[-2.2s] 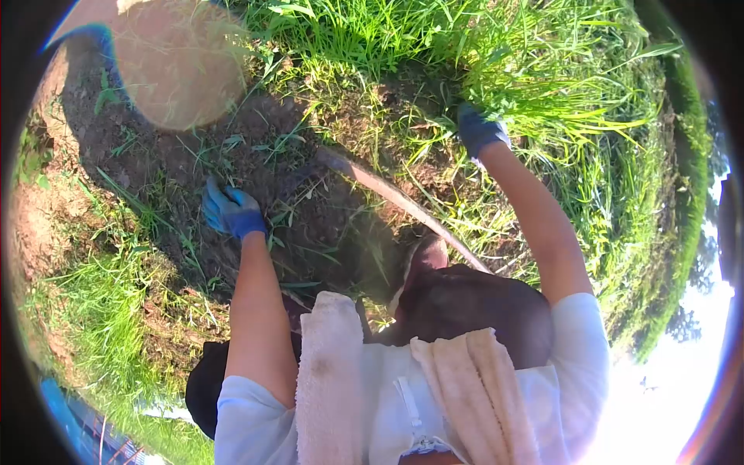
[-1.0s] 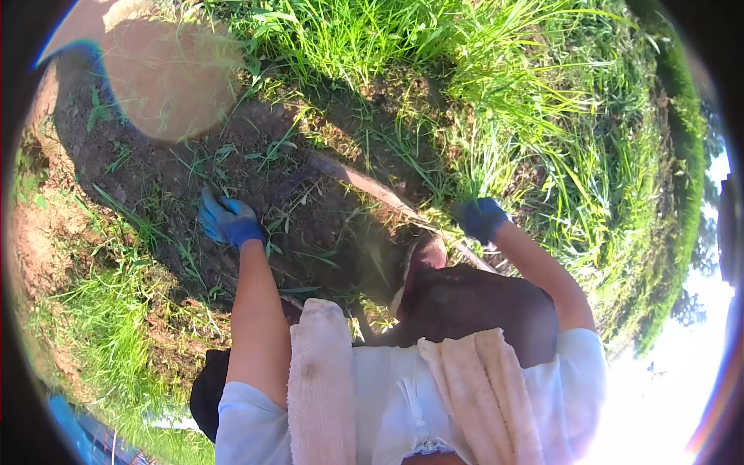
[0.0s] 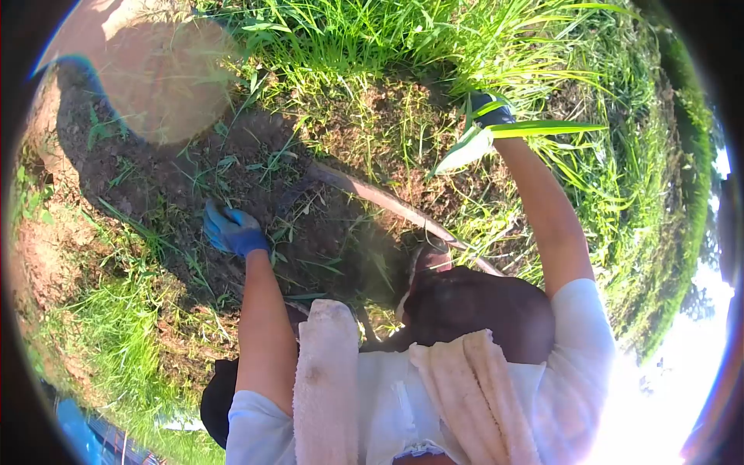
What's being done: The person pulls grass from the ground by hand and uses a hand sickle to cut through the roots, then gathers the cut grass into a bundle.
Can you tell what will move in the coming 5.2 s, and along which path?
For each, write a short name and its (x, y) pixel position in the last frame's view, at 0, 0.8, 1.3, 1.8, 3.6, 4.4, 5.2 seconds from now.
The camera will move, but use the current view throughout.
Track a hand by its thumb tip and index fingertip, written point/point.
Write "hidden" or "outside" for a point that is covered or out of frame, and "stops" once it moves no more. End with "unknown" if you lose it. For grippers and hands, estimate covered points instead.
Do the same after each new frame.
sickle with long wooden handle: (386, 201) (386, 201) (386, 201) (386, 201) (555, 198) (501, 146) (492, 171)
bundle of long green grass: (494, 49) (494, 49) (494, 49) (494, 49) (494, 49) (423, 9) (432, 25)
broad-leaved grass stalk: (488, 134) (424, 231) hidden hidden hidden hidden hidden
left hand: (227, 207)/(211, 197) (227, 207)/(209, 197) (228, 209)/(209, 197) (228, 205)/(209, 195) (458, 160)/(462, 153) (458, 55)/(444, 43) (459, 72)/(449, 60)
right hand: (472, 105)/(466, 98) (456, 147)/(457, 147) (452, 86)/(457, 86) (454, 93)/(458, 94) (525, 241)/(523, 243) (506, 197)/(503, 200) (496, 227)/(492, 230)

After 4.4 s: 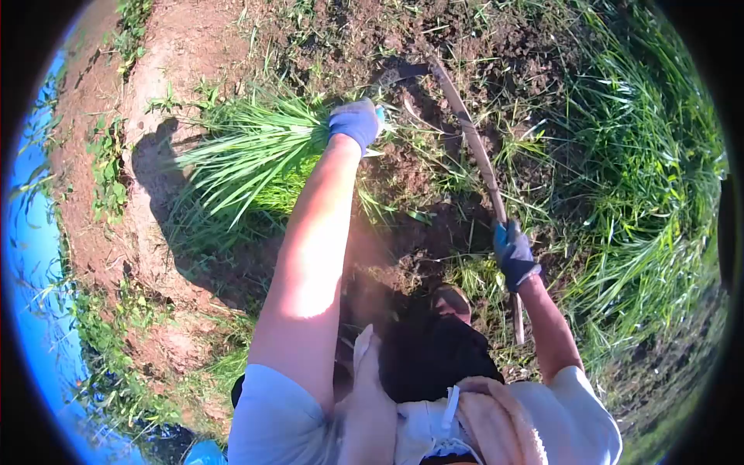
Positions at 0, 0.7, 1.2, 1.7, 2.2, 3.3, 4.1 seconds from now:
sickle with long wooden handle: (484, 163) (484, 196) (484, 205) (523, 214) (462, 184) (455, 123) (461, 159)
bundle of long green grass: (279, 142) (286, 156) (289, 169) (324, 287) (270, 158) (263, 171) (268, 178)
left hand: (377, 108)/(357, 108) (383, 128)/(371, 121) (381, 153)/(373, 148) (394, 257)/(392, 247) (355, 132)/(352, 124) (339, 138)/(337, 133) (342, 146)/(341, 146)
right hand: (499, 225)/(502, 226) (494, 263)/(499, 264) (497, 277)/(500, 279) (525, 297)/(522, 297) (470, 265)/(470, 261) (462, 214)/(464, 221) (470, 245)/(476, 245)

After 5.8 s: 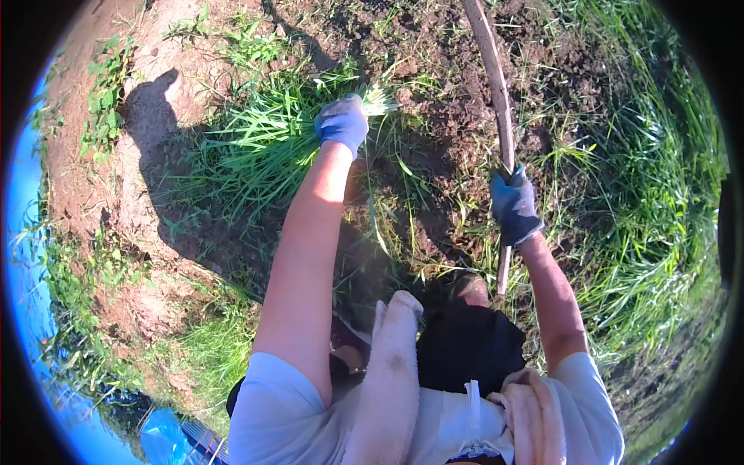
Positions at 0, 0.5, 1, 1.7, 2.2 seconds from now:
sickle with long wooden handle: (501, 102) (466, 137) (474, 126) (466, 152) (462, 132)
bundle of long green grass: (279, 137) (277, 136) (276, 154) (260, 153) (264, 167)
left hand: (358, 110)/(351, 108) (355, 112)/(352, 109) (346, 134)/(343, 119) (327, 125)/(324, 115) (332, 134)/(332, 131)
right hand: (495, 185)/(501, 183) (488, 219)/(493, 213) (498, 222)/(501, 220) (477, 227)/(485, 224) (480, 220)/(487, 218)

